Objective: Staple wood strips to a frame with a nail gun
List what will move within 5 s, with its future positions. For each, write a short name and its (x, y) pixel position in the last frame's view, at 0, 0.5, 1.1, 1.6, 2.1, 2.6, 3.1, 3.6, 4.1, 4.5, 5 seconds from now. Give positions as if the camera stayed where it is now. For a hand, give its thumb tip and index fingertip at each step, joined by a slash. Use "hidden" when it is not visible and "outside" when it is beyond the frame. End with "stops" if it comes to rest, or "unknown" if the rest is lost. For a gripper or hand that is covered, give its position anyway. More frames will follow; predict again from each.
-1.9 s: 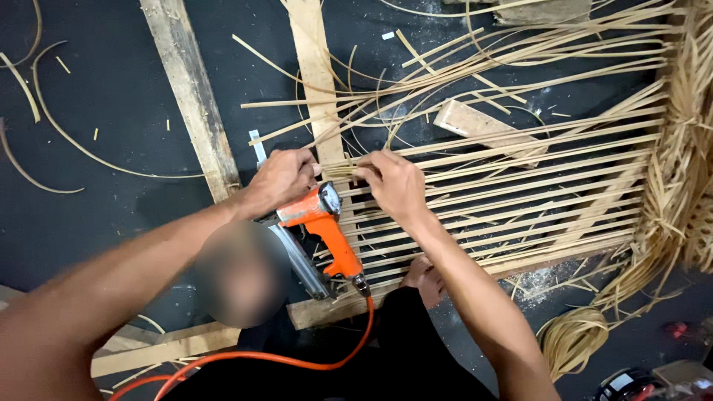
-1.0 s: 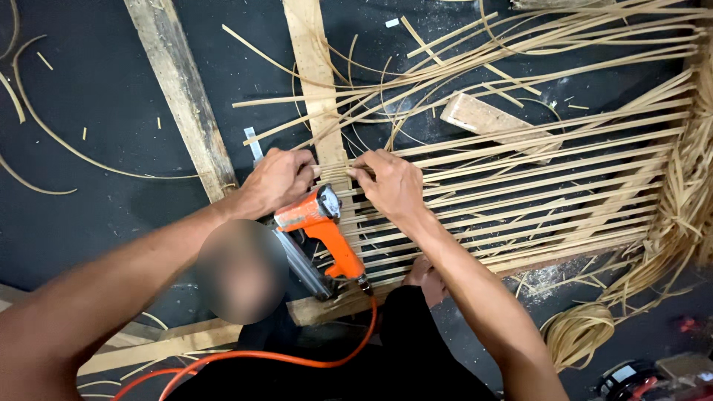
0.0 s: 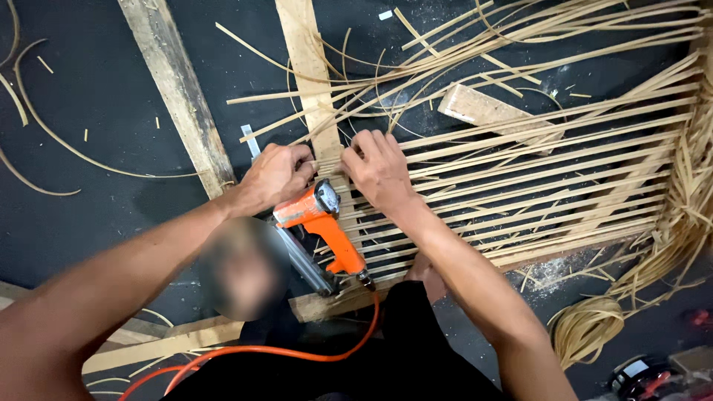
orange pneumatic nail gun: (320, 225) (320, 225) (320, 225) (320, 225) (320, 225) (321, 225) (392, 218) (365, 206) (355, 216) (363, 207) (357, 205)
small rattan spacer comb: (330, 167) (328, 170) (322, 167) (322, 167) (326, 165) (351, 164) stops
right hand: (334, 154)/(353, 164) (336, 154)/(334, 161) (339, 150)/(341, 170) (335, 152)/(337, 172) (339, 156)/(344, 167) (328, 251)/(345, 225) (372, 254)/(379, 260) (354, 239)/(363, 243) (343, 243)/(349, 243) (349, 236)/(358, 242) (348, 236)/(357, 239)

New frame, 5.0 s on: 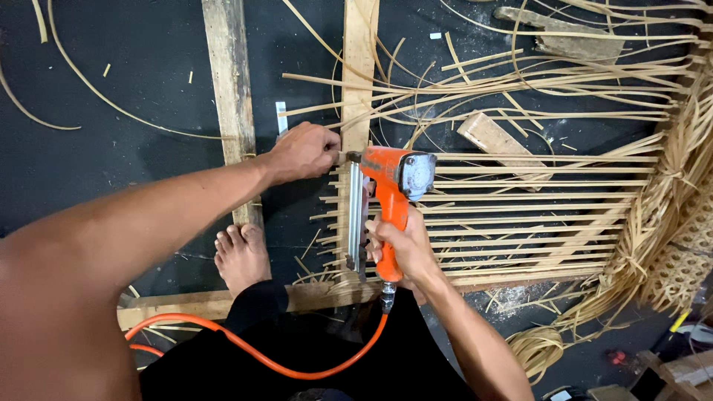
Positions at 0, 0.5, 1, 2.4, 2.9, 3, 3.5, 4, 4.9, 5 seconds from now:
orange pneumatic nail gun: (389, 197) (383, 209) (384, 235) (376, 230) stops
small rattan spacer comb: (368, 163) (368, 163) (368, 163) (368, 163) (368, 163) (368, 163) (368, 163) (357, 162) (357, 146) (357, 145)
thin rattan strip: hidden hidden hidden (516, 161) (560, 168) (548, 168) (539, 153) (526, 140) (518, 139) (519, 140)
left hand: (334, 154)/(327, 167) (332, 156)/(325, 166) (330, 160)/(301, 176) (426, 160)/(424, 151) (504, 174)/(498, 174) (493, 181)/(487, 181) (383, 148)/(380, 151) (352, 136)/(346, 137) (335, 132)/(335, 140) (337, 135)/(334, 143)
right hand: (369, 226)/(376, 231) (361, 231)/(368, 226) (377, 239)/(367, 239) (663, 131)/(674, 133) (401, 176)/(401, 164) (371, 180)/(368, 168) (359, 208)/(349, 193) (373, 170)/(373, 151) (376, 144)/(375, 140) (377, 147)/(376, 141)

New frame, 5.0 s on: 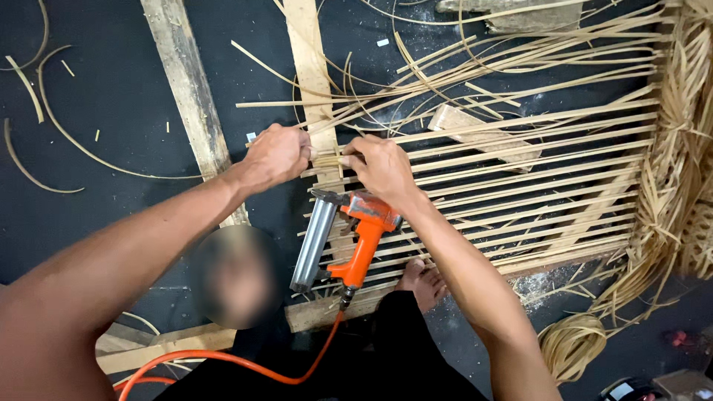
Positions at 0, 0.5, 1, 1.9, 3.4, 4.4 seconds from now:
orange pneumatic nail gun: (364, 235) (364, 235) (364, 235) (364, 235) (357, 185) (358, 190)
small rattan spacer comb: (329, 162) (332, 163) (329, 164) (349, 159) stops
thin rattan strip: (485, 127) (488, 141) (487, 141) (474, 132) stops
right hand: (345, 159)/(345, 154) (349, 160)/(350, 155) (346, 157)/(352, 155) (365, 235)/(380, 234) (346, 221)/(353, 219) (346, 226)/(354, 221)

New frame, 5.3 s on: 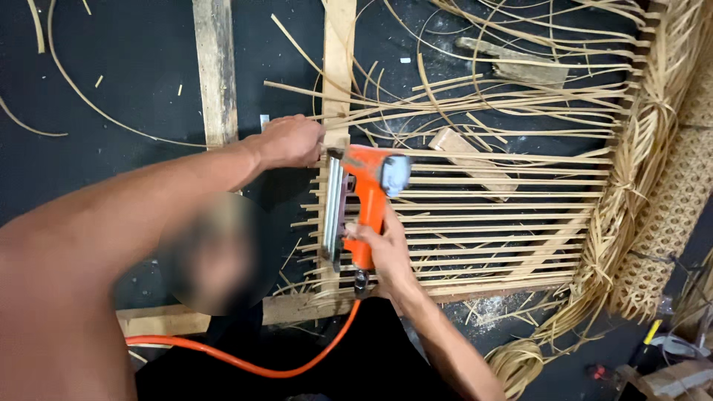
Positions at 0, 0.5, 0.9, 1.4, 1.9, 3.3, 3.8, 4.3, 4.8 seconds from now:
orange pneumatic nail gun: (368, 195) (359, 241) (378, 233) stops
thin rattan strip: (468, 155) (481, 163) (481, 163) (481, 163) hidden hidden hidden hidden hidden
left hand: (319, 148)/(316, 154) (269, 172)/(264, 182) (267, 182)/(256, 182) (359, 130)/(349, 130) outside outside unknown
right hand: (351, 223)/(362, 205) (355, 242)/(346, 246) (367, 276)/(381, 278) (482, 132)/(476, 135) outside outside (306, 13)/(312, 22) outside (447, 39)/(428, 38)

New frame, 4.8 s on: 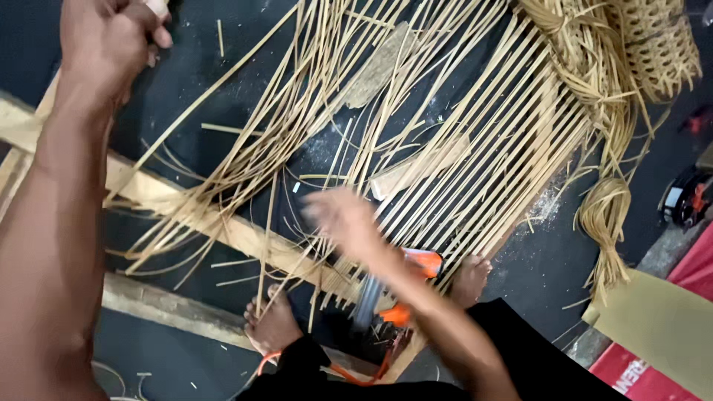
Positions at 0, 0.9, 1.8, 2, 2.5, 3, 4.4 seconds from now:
orange pneumatic nail gun: (408, 284) (408, 284) (408, 284) (408, 284) (408, 284) (417, 282) (125, 179)
small rattan spacer comb: hidden hidden (340, 252) (290, 312) (251, 213) (251, 213) hidden
few long rattan strips: (163, 6) (100, 30) (100, 24) (100, 25) (105, 29) (103, 51) outside
left hand: (156, 18)/(165, 33) (30, 155)/(51, 161) (7, 161)/(31, 166) (12, 170)/(38, 162) (26, 180)/(43, 171) (18, 173)/(45, 167) (20, 163)/(39, 166)
right hand: (309, 209)/(298, 211) (335, 266)/(345, 263) (328, 247)/(321, 256) (289, 279)/(271, 297) (281, 239)/(289, 217) (396, 300)/(401, 293) (94, 194)/(139, 248)

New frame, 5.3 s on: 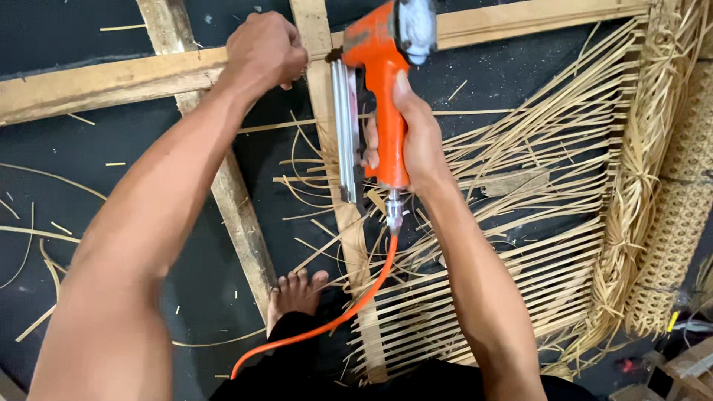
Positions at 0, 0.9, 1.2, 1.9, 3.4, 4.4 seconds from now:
orange pneumatic nail gun: (384, 95) (353, 86) (345, 84) (344, 91) (254, 303) (298, 277)
few long rattan strips: (479, 30) (472, 29) (471, 25) (472, 28) (416, 45) (416, 45)
left hand: (287, 62)/(293, 71) (295, 57)/(292, 69) (299, 53)/(294, 68) (293, 54)/(293, 69) (320, 48)/(308, 11) (334, 29)/outside
right hand: (400, 83)/(369, 117) (363, 65)/(343, 95) (361, 70)/(343, 102) (360, 69)/(340, 111) (287, 346)/(275, 324) (545, 62)/(543, 56)

